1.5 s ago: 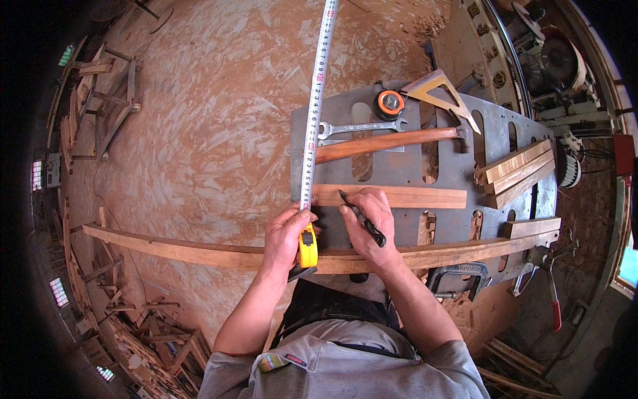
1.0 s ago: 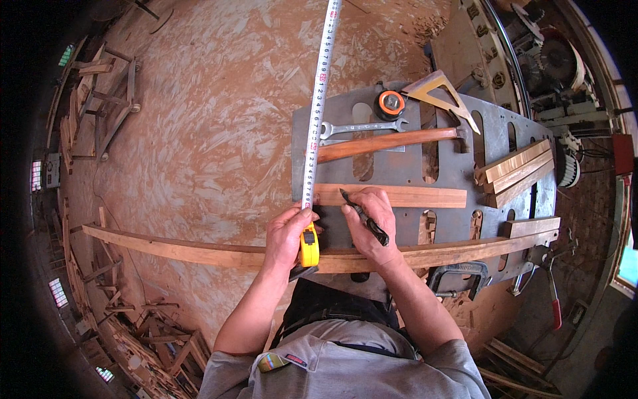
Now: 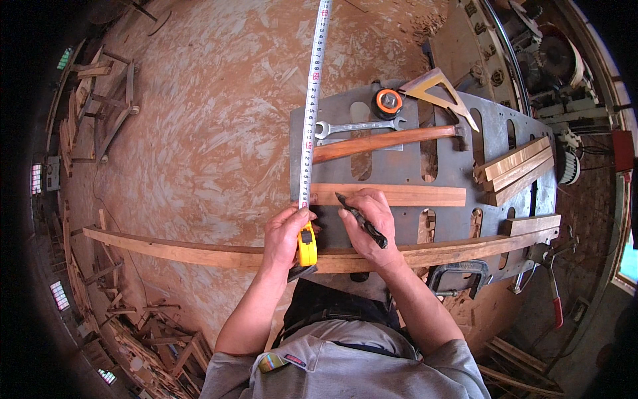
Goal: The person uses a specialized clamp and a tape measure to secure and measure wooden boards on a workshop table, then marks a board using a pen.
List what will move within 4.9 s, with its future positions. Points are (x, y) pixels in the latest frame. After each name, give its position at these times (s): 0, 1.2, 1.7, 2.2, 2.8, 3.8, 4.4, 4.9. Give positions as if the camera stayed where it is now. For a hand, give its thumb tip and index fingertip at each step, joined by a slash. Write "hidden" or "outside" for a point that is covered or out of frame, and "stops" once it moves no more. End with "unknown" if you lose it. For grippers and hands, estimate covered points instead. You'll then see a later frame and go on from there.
yellow tape measure: (306, 246) (306, 246) (305, 247) (303, 245) (303, 246) (299, 235) (302, 240) (285, 243)
black pen: (363, 221) (359, 227) (356, 239) (350, 237) (350, 236) (420, 231) stops
left hand: (302, 211)/(311, 215) (306, 209)/(313, 210) (303, 211)/(311, 211) (302, 211)/(310, 206) (302, 210)/(309, 206) (298, 201)/(307, 197) (298, 204)/(307, 205) (280, 205)/(288, 211)
right hand: (344, 214)/(348, 204) (339, 221)/(344, 210) (339, 234)/(342, 219) (333, 238)/(337, 216) (335, 236)/(338, 214) (405, 233)/(414, 219) (406, 232)/(422, 209) (405, 233)/(421, 209)

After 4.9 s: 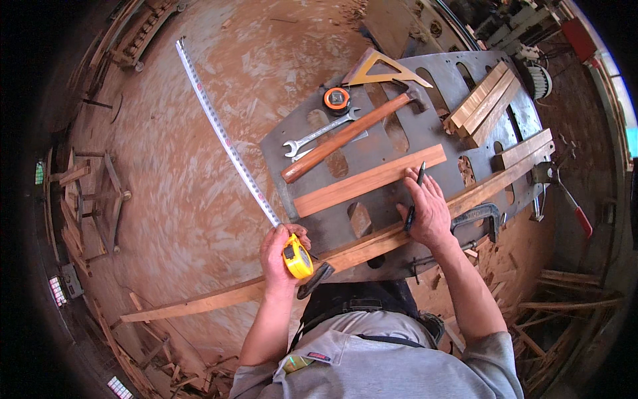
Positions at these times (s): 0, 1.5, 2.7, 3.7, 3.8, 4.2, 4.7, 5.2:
yellow tape measure: (297, 258) (291, 257) (288, 134) (300, 121) (299, 122) (259, 144) (293, 244) (295, 233)
left hand: (280, 228)/(289, 230) (277, 222)/(295, 225) (287, 98)/(278, 108) (313, 118)/(294, 100) (310, 123)/(290, 100) (261, 127)/(256, 119) (284, 212)/(285, 213) (293, 199)/(286, 190)

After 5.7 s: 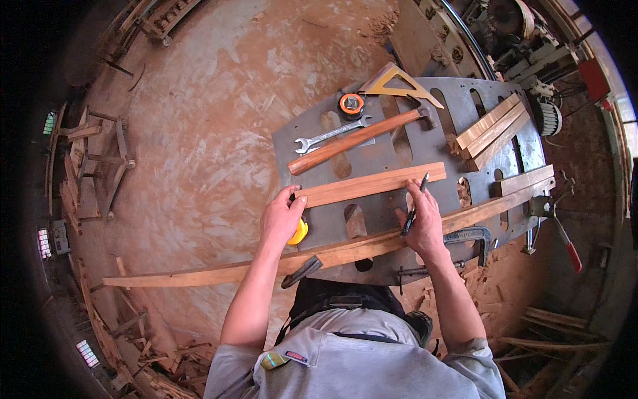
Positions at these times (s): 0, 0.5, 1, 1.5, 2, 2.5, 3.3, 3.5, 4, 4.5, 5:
black pen: (416, 204) (366, 227) (350, 222) stops
right hand: (401, 213)/(408, 186) (348, 227)/(353, 211) (332, 220)/(337, 208) stops

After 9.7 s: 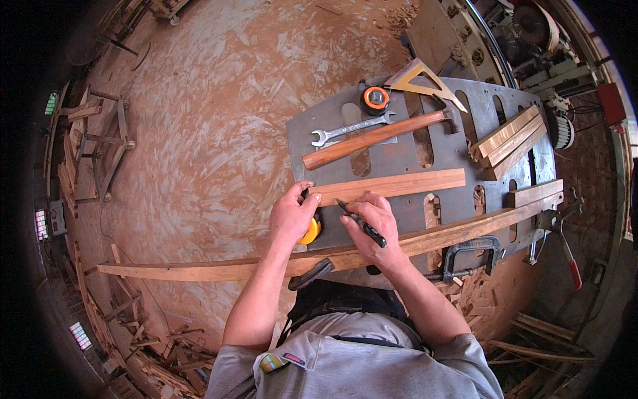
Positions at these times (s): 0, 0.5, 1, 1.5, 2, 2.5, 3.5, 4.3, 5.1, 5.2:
yellow tape measure: (311, 230) (310, 231) (310, 231) (308, 230) (300, 228) (303, 131) (300, 104) (298, 208) stops
black pen: (362, 222) (362, 223) (426, 226) (416, 229) (414, 228) (413, 227) (420, 229) (373, 217) stops
left hand: (317, 195)/(310, 186) (316, 195)/(310, 186) (316, 197)/(310, 188) (312, 196)/(307, 187) (303, 190)/(300, 182) (313, 96)/(301, 94) (317, 109)/(298, 90) (318, 214)/(308, 186) stops
right hand: (345, 221)/(350, 208) (345, 221)/(350, 209) (410, 217)/(412, 208) (405, 223)/(408, 212) (400, 223)/(406, 212) (400, 224)/(407, 214) (408, 223)/(413, 211) (353, 212)/(358, 203) stops

